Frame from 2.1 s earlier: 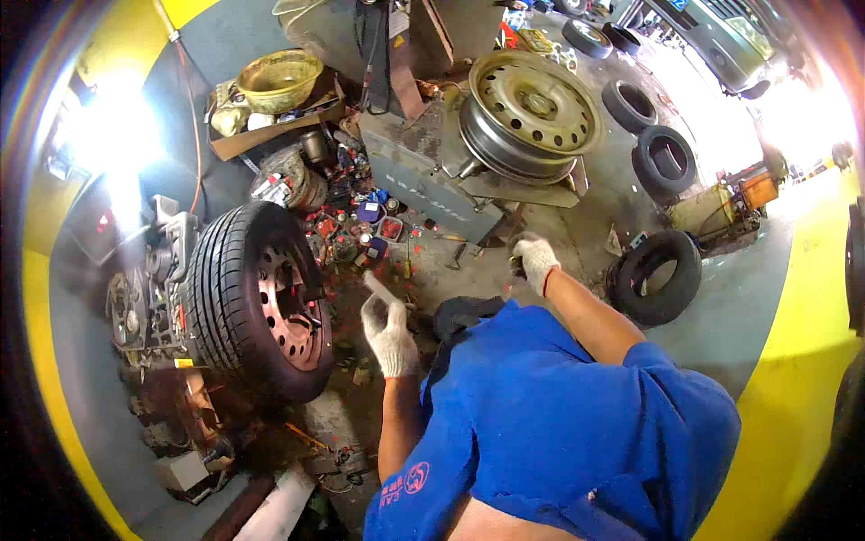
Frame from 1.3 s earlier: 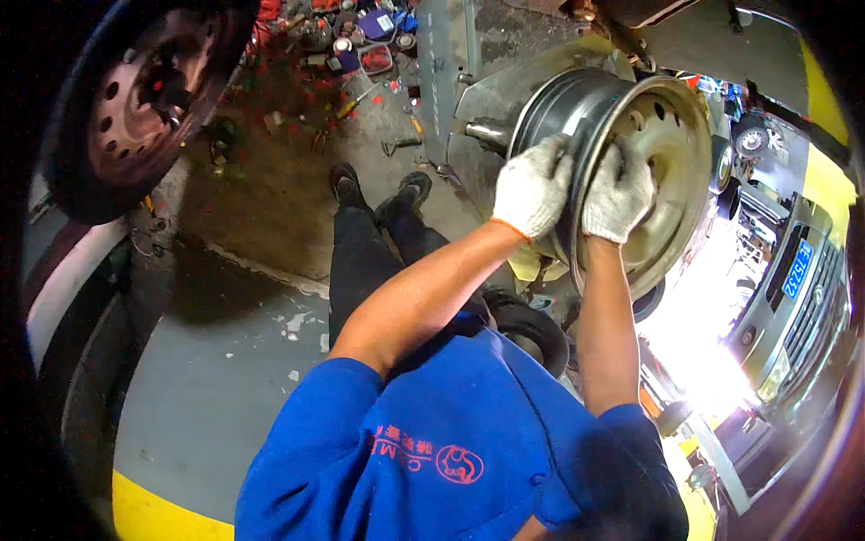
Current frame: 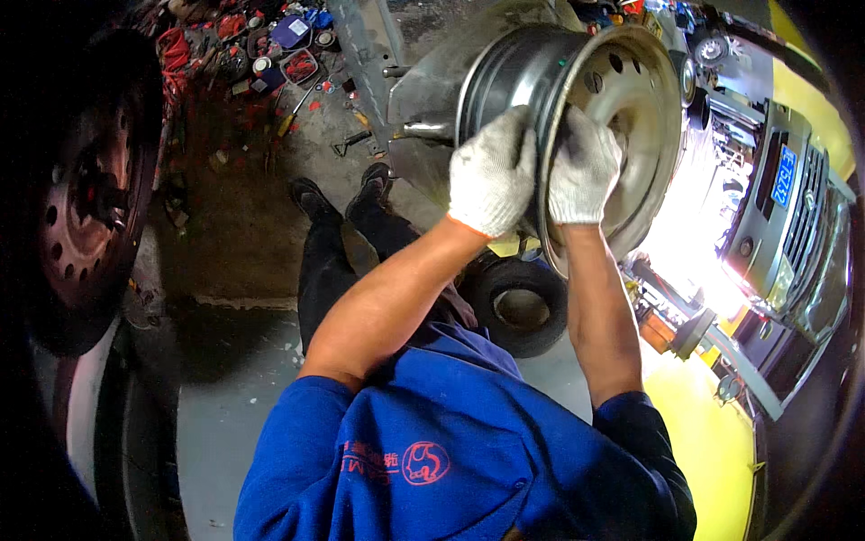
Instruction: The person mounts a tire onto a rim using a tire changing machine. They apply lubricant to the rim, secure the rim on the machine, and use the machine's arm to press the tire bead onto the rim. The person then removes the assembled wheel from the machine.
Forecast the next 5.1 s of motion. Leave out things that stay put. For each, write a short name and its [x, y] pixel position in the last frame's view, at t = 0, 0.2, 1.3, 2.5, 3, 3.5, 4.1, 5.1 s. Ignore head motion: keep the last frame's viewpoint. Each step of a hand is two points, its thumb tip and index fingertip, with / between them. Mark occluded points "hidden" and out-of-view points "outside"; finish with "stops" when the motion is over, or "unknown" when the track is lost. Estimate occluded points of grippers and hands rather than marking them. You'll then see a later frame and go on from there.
left hand: [530, 135]/[520, 112] [524, 133]/[514, 112] [517, 137]/[509, 116] [506, 130]/[495, 112] [509, 126]/[495, 106] [511, 121]/[501, 107] [509, 115]/[501, 101] [469, 141]/[464, 127]
right hand: [560, 139]/[564, 114] [558, 125]/[560, 110] [604, 181]/[593, 191] [577, 123]/[581, 116] [582, 127]/[589, 119] [572, 128]/[584, 122] [575, 126]/[581, 115] [584, 92]/[591, 65]

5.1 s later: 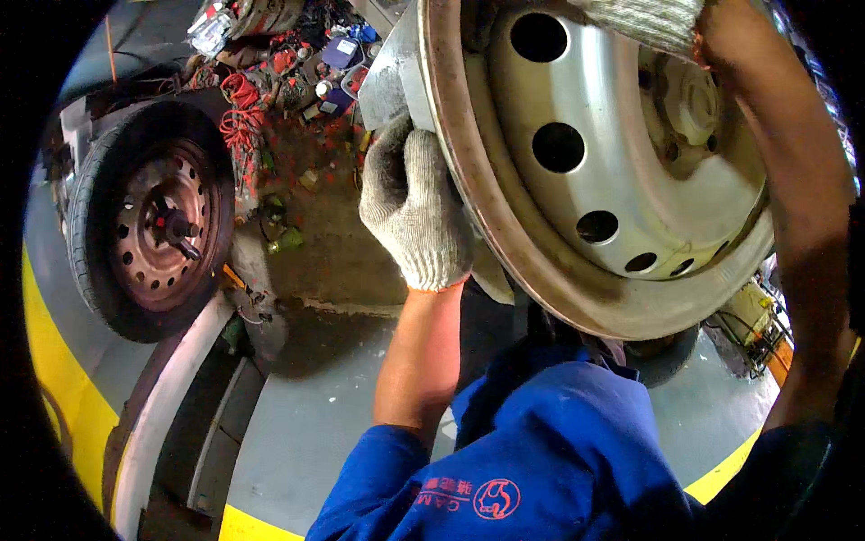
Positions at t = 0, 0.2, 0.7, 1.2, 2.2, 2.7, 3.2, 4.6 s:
flat metal knife blade: [411, 92] [398, 99] [397, 93] hidden hidden hidden hidden [438, 48]
old black rubber valve stem: [484, 22] [484, 22] [467, 31] hidden hidden hidden hidden hidden
left hand: [414, 138]/[416, 119] [407, 143]/[405, 122] [410, 139]/[401, 116] [461, 101]/[440, 82] [464, 100]/[449, 78] [476, 110]/[446, 86] [480, 116]/[448, 84] [475, 103]/[460, 73]
right hand: outside outside [480, 31]/[476, 3] [527, 20]/[526, 4] [543, 19]/[536, 1] [534, 17]/[537, 5] stops

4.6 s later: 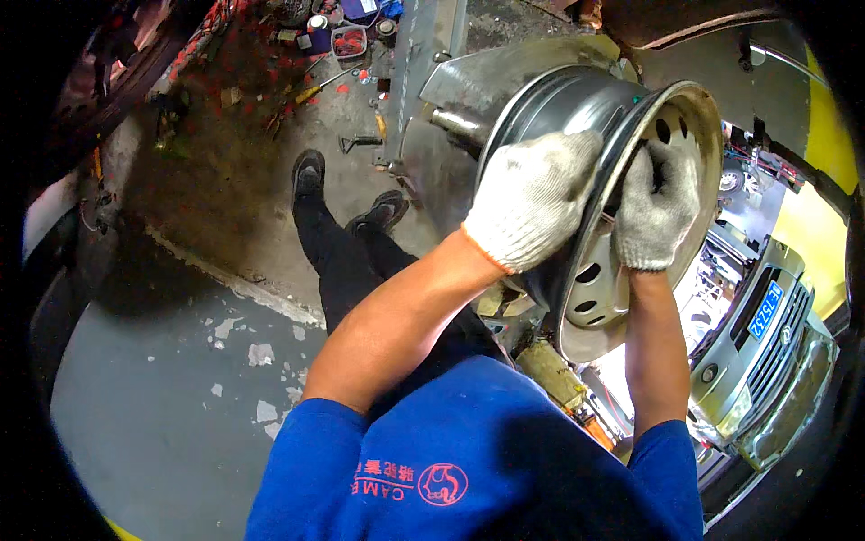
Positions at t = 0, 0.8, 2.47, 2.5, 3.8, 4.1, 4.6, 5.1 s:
flat metal knife blade: [603, 124] hidden [389, 131] [357, 140] hidden hidden hidden hidden
left hand: [595, 168]/[593, 144] [591, 144]/[584, 130] [406, 157]/[407, 139] [391, 159]/[394, 137] unknown
right hand: [634, 153]/[642, 149] [630, 150]/[639, 141] [526, 410]/[524, 401] [528, 393]/[524, 386] [381, 244]/[396, 227] [361, 303]/[379, 290] [306, 279]/[319, 264] [148, 225]/[177, 178]

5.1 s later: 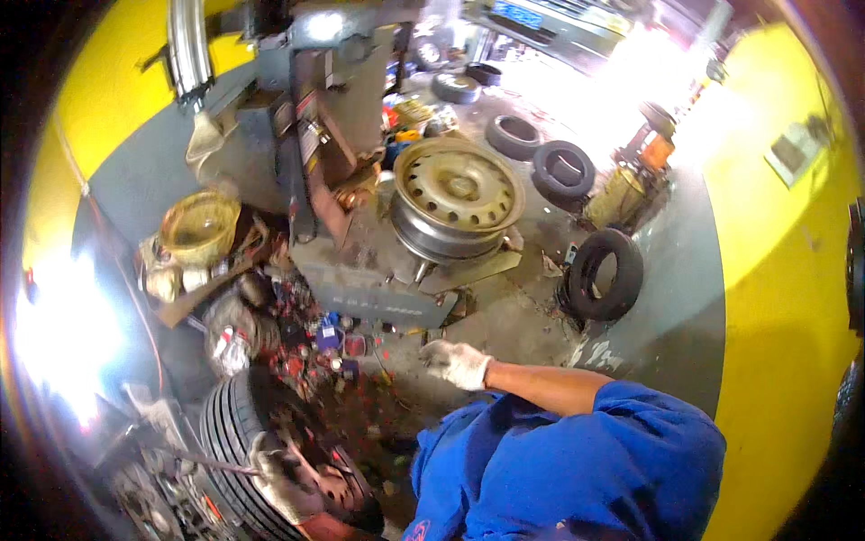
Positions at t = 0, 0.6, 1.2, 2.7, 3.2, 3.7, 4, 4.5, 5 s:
long metal valve puller rod: [205, 461] [565, 256] [610, 204] [376, 189] [387, 192] [397, 195] [404, 197] hidden hidden
cut-open grimy oil container: hidden hidden hidden [361, 203] [323, 218] [361, 191] [391, 202] [396, 213] [381, 206]
left hand: [264, 452]/[266, 438] [577, 295]/[574, 298] [586, 238]/[579, 237] [429, 150]/[424, 154] stops
right hand: [434, 368]/[423, 358] [586, 299]/[572, 282] [607, 191]/[598, 194] [384, 191]/[387, 195] [339, 221]/[335, 214] [386, 188]/[376, 183] [418, 190]/[410, 190] [419, 203]/[408, 204] [401, 194]/[395, 194]

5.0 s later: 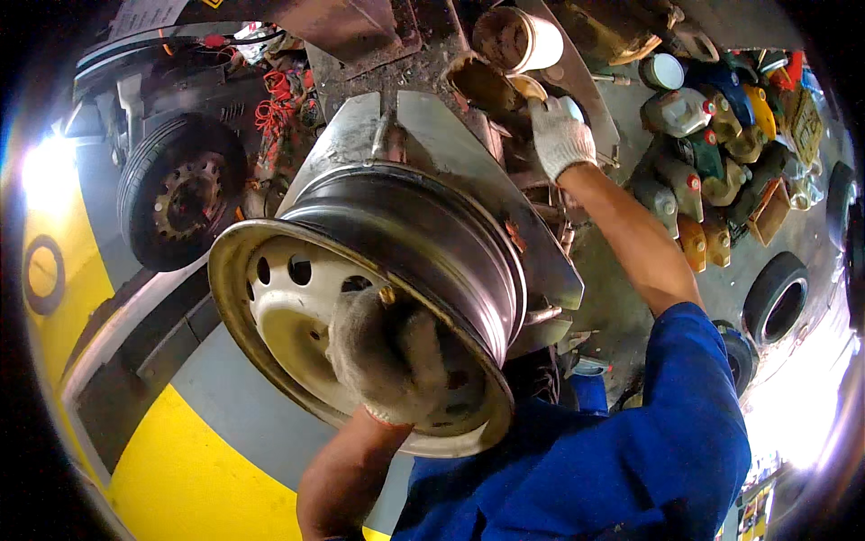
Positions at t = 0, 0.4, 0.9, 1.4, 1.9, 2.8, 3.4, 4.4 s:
brass-tipped rubber valve stem: [387, 293] [405, 313] [407, 307] [375, 289] [377, 274] [358, 291] [382, 267] hidden
long metal valve puller rod: hidden hidden hidden [564, 100] [538, 67] [648, 187] [730, 380] [723, 412]
wooden-handled lubricant brush: [529, 112] [529, 112] [529, 112] [529, 112] [525, 90] [508, 100] [636, 342] [713, 385]
cut-open grimy oil container: [487, 87] [414, 15] hidden hidden hidden hidden hidden hidden
left hand: [412, 318]/[390, 289] [435, 327]/[413, 298] [443, 331]/[425, 295] [398, 316]/[385, 288] [398, 305]/[387, 277] [391, 290]/[360, 278] [381, 291]/[367, 269] [371, 268]/[355, 243]
right hand: [534, 123]/[538, 106] [432, 43]/[465, 21] [475, 31]/[508, 14] [551, 126]/[560, 120] [532, 89]/[544, 85] [523, 95]/[524, 82] [671, 394]/[687, 360] [700, 410]/[703, 400]

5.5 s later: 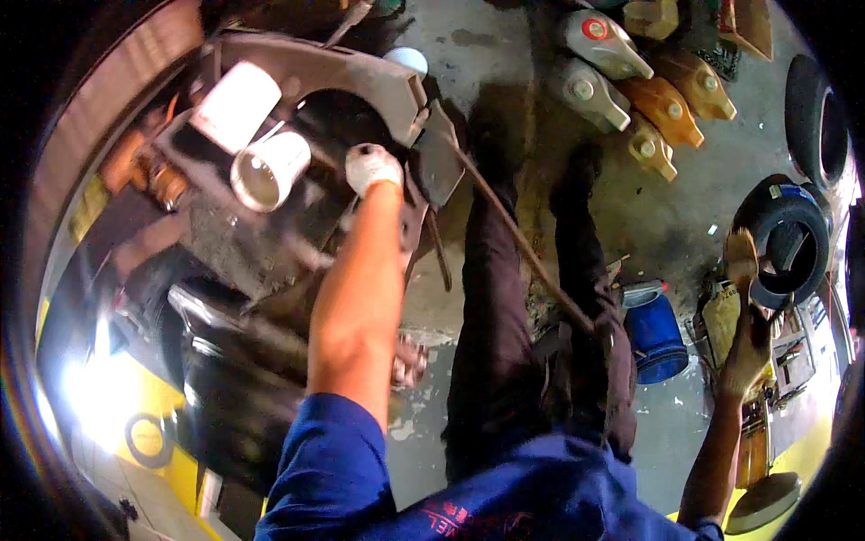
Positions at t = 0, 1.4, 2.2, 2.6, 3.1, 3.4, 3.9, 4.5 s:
long metal valve puller rod: hidden hidden [703, 534] outside outside outside outside [293, 129]
wooden-handled lubricant brush: [741, 268] [742, 286] [683, 526] outside outside outside [517, 531] [284, 157]
left hand: [396, 158]/[387, 158] [391, 157]/[388, 153] outside outside outside outside [416, 522]/[407, 507] [390, 464]/[386, 462]
right hand: [747, 314]/[749, 304] [738, 345]/[747, 328] [674, 528]/[688, 524] outside outside outside outside/[554, 531] [313, 144]/[321, 126]

